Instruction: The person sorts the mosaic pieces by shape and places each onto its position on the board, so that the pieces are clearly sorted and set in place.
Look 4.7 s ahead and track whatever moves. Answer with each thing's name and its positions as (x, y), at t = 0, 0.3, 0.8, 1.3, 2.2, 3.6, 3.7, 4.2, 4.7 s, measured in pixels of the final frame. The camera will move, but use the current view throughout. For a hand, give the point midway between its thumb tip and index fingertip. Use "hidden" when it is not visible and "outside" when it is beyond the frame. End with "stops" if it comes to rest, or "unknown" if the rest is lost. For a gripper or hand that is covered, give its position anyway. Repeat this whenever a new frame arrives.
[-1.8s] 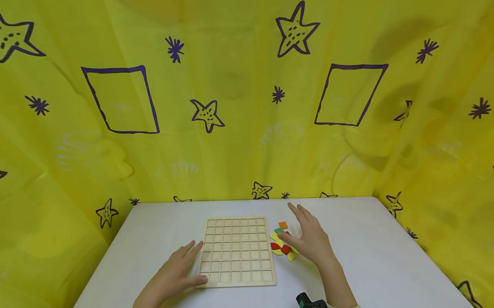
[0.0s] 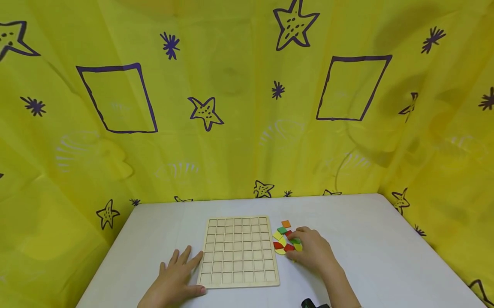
red square mosaic tile: (289, 248) (289, 247) (289, 248) (289, 244) (282, 239) (237, 229) (235, 229) (225, 235) (223, 238)
right hand: (291, 247) (290, 250) (291, 251) (291, 247) (284, 241) (240, 232) (237, 232) (227, 238) (225, 239)

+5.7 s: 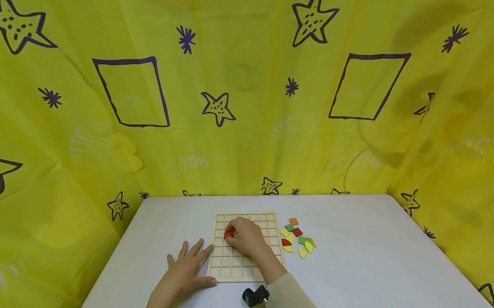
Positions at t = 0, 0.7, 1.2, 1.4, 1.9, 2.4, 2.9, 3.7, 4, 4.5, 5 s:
right hand: (231, 237) (230, 235) (230, 235) (231, 234) (231, 234) (233, 231) (242, 228) (260, 227) (267, 224) (285, 221) (301, 223)

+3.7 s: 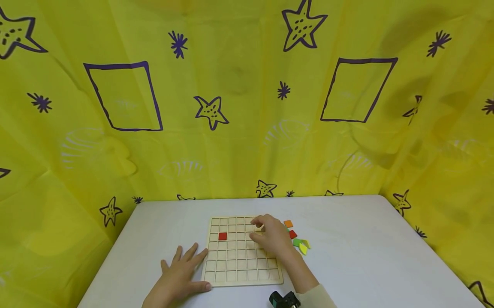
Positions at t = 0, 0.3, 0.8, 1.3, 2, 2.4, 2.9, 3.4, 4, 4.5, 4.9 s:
right hand: (254, 230) (261, 227) (280, 224) (295, 225) (296, 236) stops

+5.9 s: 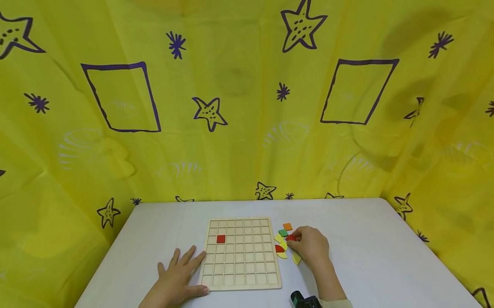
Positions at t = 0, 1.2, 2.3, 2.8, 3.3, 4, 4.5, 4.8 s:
red square mosaic tile: (291, 238) (292, 235) (284, 231) (279, 231) (275, 233) (268, 234) stops
right hand: (294, 242) (293, 238) (285, 233) (280, 233) (276, 234) (270, 237) stops

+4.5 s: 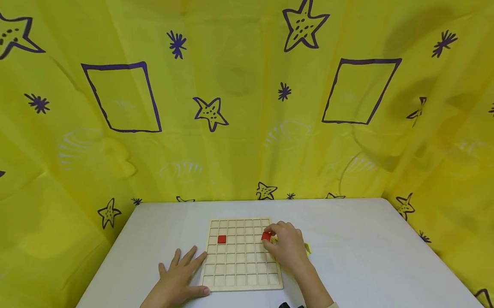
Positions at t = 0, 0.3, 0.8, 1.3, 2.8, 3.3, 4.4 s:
red square mosaic tile: (266, 236) (267, 235) (265, 235) (259, 235) (236, 232) (231, 237) (230, 238)
right hand: (269, 238) (268, 237) (268, 237) (261, 237) (237, 234) (233, 239) (233, 240)

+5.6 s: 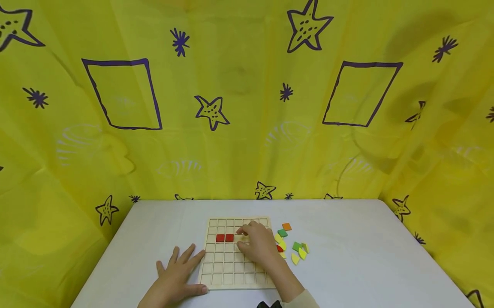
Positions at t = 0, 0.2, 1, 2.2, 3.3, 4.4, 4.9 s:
orange square mosaic tile: (286, 227) (286, 227) hidden hidden (291, 235) stops
right hand: (242, 239) (248, 238) (275, 230) (290, 230) (294, 236) stops

